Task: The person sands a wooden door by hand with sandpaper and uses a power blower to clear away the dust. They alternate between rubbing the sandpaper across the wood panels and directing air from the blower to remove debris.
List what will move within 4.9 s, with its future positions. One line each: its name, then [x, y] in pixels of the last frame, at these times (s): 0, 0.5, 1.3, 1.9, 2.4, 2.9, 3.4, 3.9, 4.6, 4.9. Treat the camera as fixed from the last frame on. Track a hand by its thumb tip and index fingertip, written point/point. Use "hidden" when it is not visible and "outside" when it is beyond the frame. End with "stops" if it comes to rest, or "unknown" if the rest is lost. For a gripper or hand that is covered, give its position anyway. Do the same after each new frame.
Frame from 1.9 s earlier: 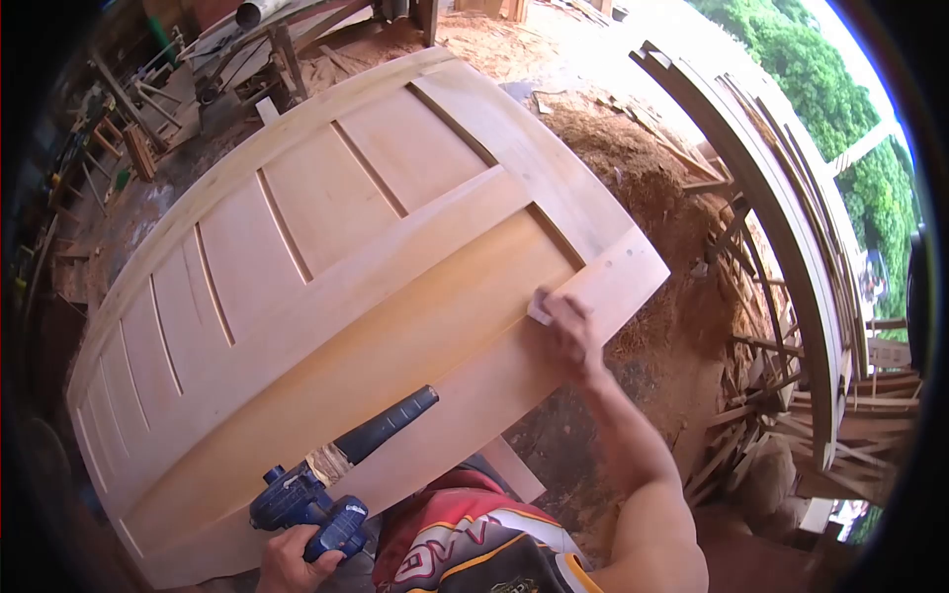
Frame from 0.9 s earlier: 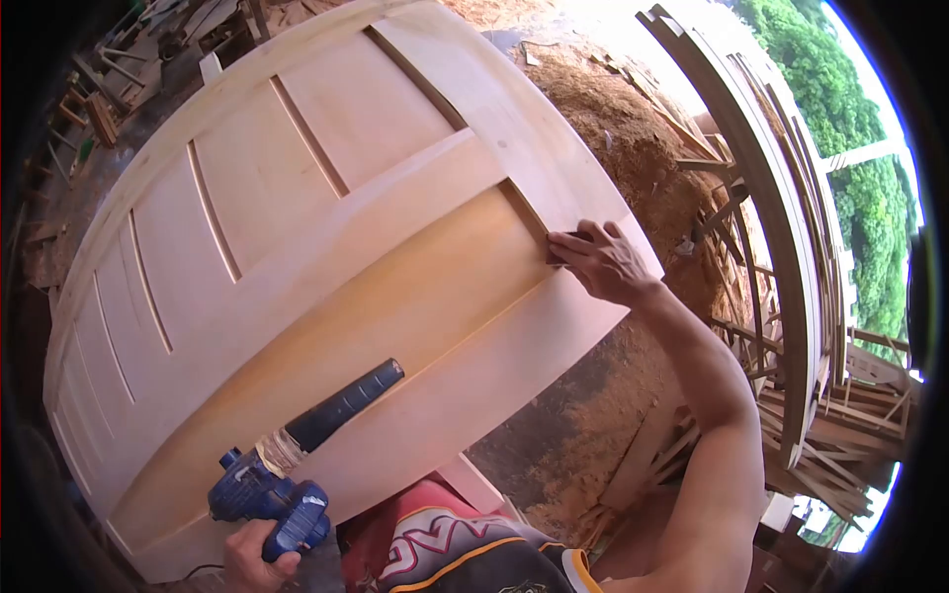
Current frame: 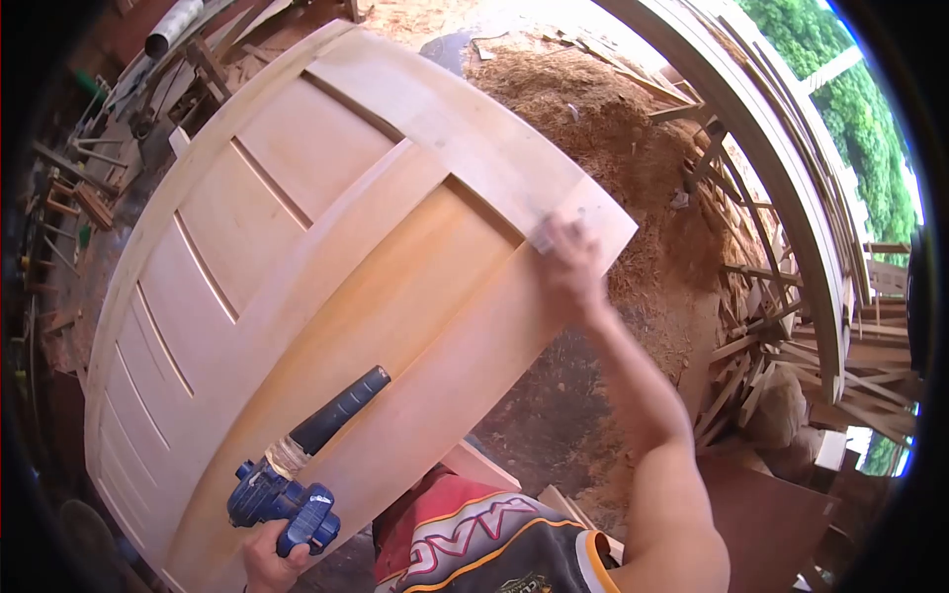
blue power blower: [277, 503] [297, 482] [288, 489] [295, 497] stops
black blower nozzle with taped end: [334, 415] [378, 377] [466, 185] stops
folded brown sandpaper: [546, 237] [461, 361] [584, 249] [629, 216] [601, 110] [395, 137] [321, 87] [308, 73] [355, 120] [380, 129]
left hand: [313, 551]/[290, 531] [340, 537]/[315, 522] [297, 511]/[254, 524] [564, 200]/[541, 181] [531, 146]/[488, 134] [502, 148]/[461, 153] [482, 140]/[455, 148] [491, 146]/[457, 156] [423, 110]/[425, 134] [405, 81]/[424, 106]
right hand: [559, 258]/[542, 224] [488, 388]/[459, 358] [600, 257]/[585, 225] [636, 201]/[625, 208] [601, 97]/[590, 108] [406, 125]/[391, 135] [333, 82]/[321, 91] [323, 72]/[312, 82] [352, 104]/[352, 117] [376, 117]/[379, 127]

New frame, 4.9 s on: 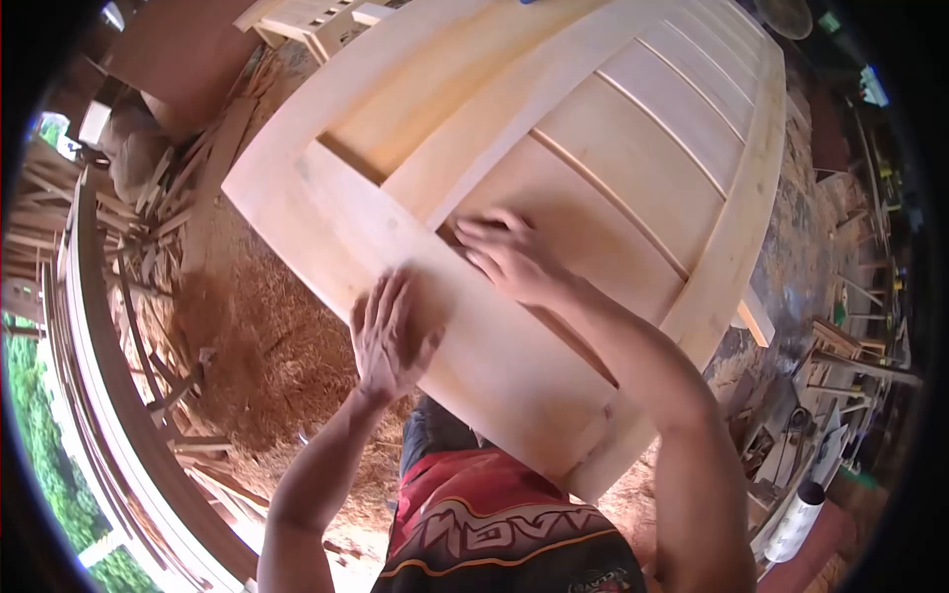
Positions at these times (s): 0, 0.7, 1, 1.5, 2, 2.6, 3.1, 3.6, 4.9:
black blower nozzle with taped end: [423, 358] [423, 358] [423, 358] [423, 358] [423, 358] [423, 358] [423, 358] [423, 358] [426, 391]
folded brown sandpaper: [463, 231] [644, 405] [640, 419] [608, 396] [616, 376] [680, 293] [603, 350] [512, 286] [455, 241]
left hand: [443, 329]/[408, 275] [426, 317]/[396, 286] [490, 360]/[442, 335] [490, 360]/[442, 338] [490, 360]/[445, 339] [489, 361]/[443, 337] [476, 363]/[414, 354] [430, 396]/[412, 373] [446, 413]/[444, 402]
right hand: [474, 256]/[466, 237] [642, 400]/[630, 383] [653, 413]/[636, 405] [609, 410]/[605, 394] [631, 385]/[623, 369] [703, 281]/[701, 261] [612, 365]/[599, 345] [513, 306]/[515, 276] [452, 259]/[452, 232]

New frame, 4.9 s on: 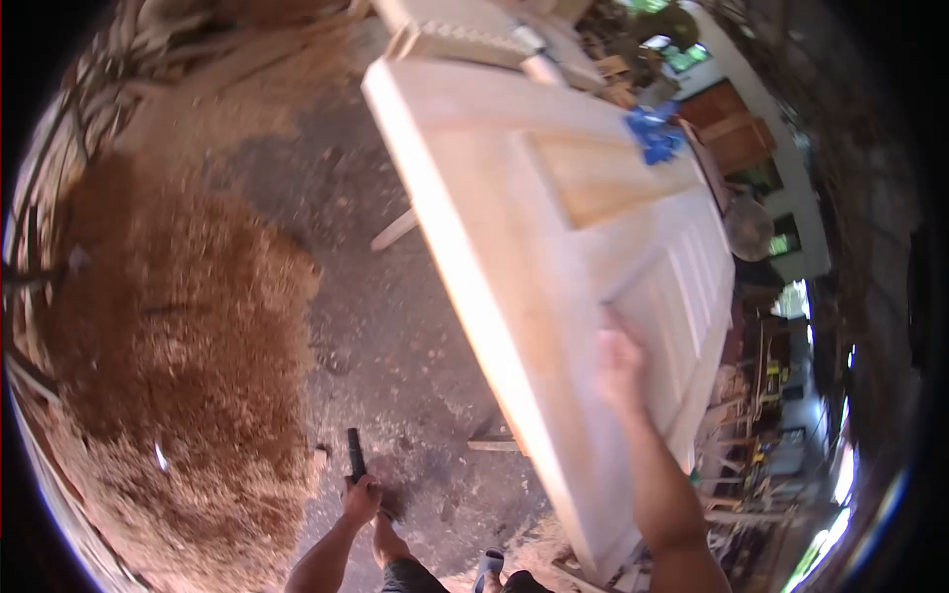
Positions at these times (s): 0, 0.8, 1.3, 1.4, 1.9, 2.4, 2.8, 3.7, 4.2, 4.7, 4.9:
black blower nozzle with taped end: [356, 460] [688, 533] [716, 513] [717, 509] [725, 478] [728, 435] [729, 390] [727, 300] [732, 299] [748, 333] [744, 368]
folded brown sandpaper: [612, 320] [675, 453] [699, 526] [689, 528] [728, 450] [716, 374] [709, 391] [697, 257] [702, 304] [734, 318] [738, 359]
left hand: [376, 492]/[375, 479] [663, 553]/[671, 532] [710, 531]/[702, 519] [716, 531]/[710, 518] [729, 455]/[729, 452] [714, 384]/[718, 362] [705, 400]/[713, 380] [699, 268]/[695, 249] [703, 317]/[705, 306] [736, 319]/[732, 315] [740, 355]/[736, 352]
right hand: [603, 334]/[605, 310] [674, 460]/[678, 450] [708, 516]/[702, 508] [699, 517]/[692, 509] [720, 479]/[713, 476] [725, 435]/[717, 434] [726, 400]/[729, 387] [726, 307]/[731, 298] [728, 307]/[732, 299] [745, 335]/[740, 336] [741, 368]/[735, 369]

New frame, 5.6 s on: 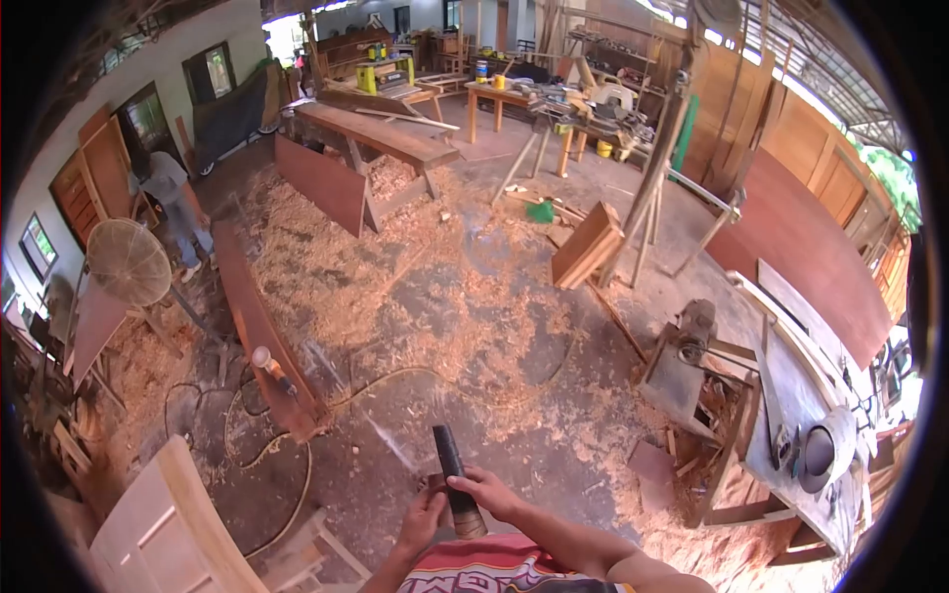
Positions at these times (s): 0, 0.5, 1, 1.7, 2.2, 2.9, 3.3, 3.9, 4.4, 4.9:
black blower nozzle with taped end: [454, 477] [343, 388] [222, 380] [132, 466] [128, 460] [88, 484] hidden hidden hidden hidden
folded brown sandpaper: [436, 491] [369, 397] [301, 324] [150, 382] [122, 413] [87, 446] [78, 487] hidden hidden hidden
left hand: [446, 497]/[450, 492] [343, 401]/[359, 399] [231, 380]/[238, 385] [137, 455]/[142, 464] [131, 448]/[135, 465] [89, 471]/[95, 487] [92, 537]/[98, 546] unknown
right hand: [451, 476]/[446, 477] [369, 391]/[364, 390] [303, 308]/[297, 307] [151, 368]/[148, 366] [119, 401]/[121, 397] [85, 437]/[85, 434] [75, 479]/[76, 479] unknown

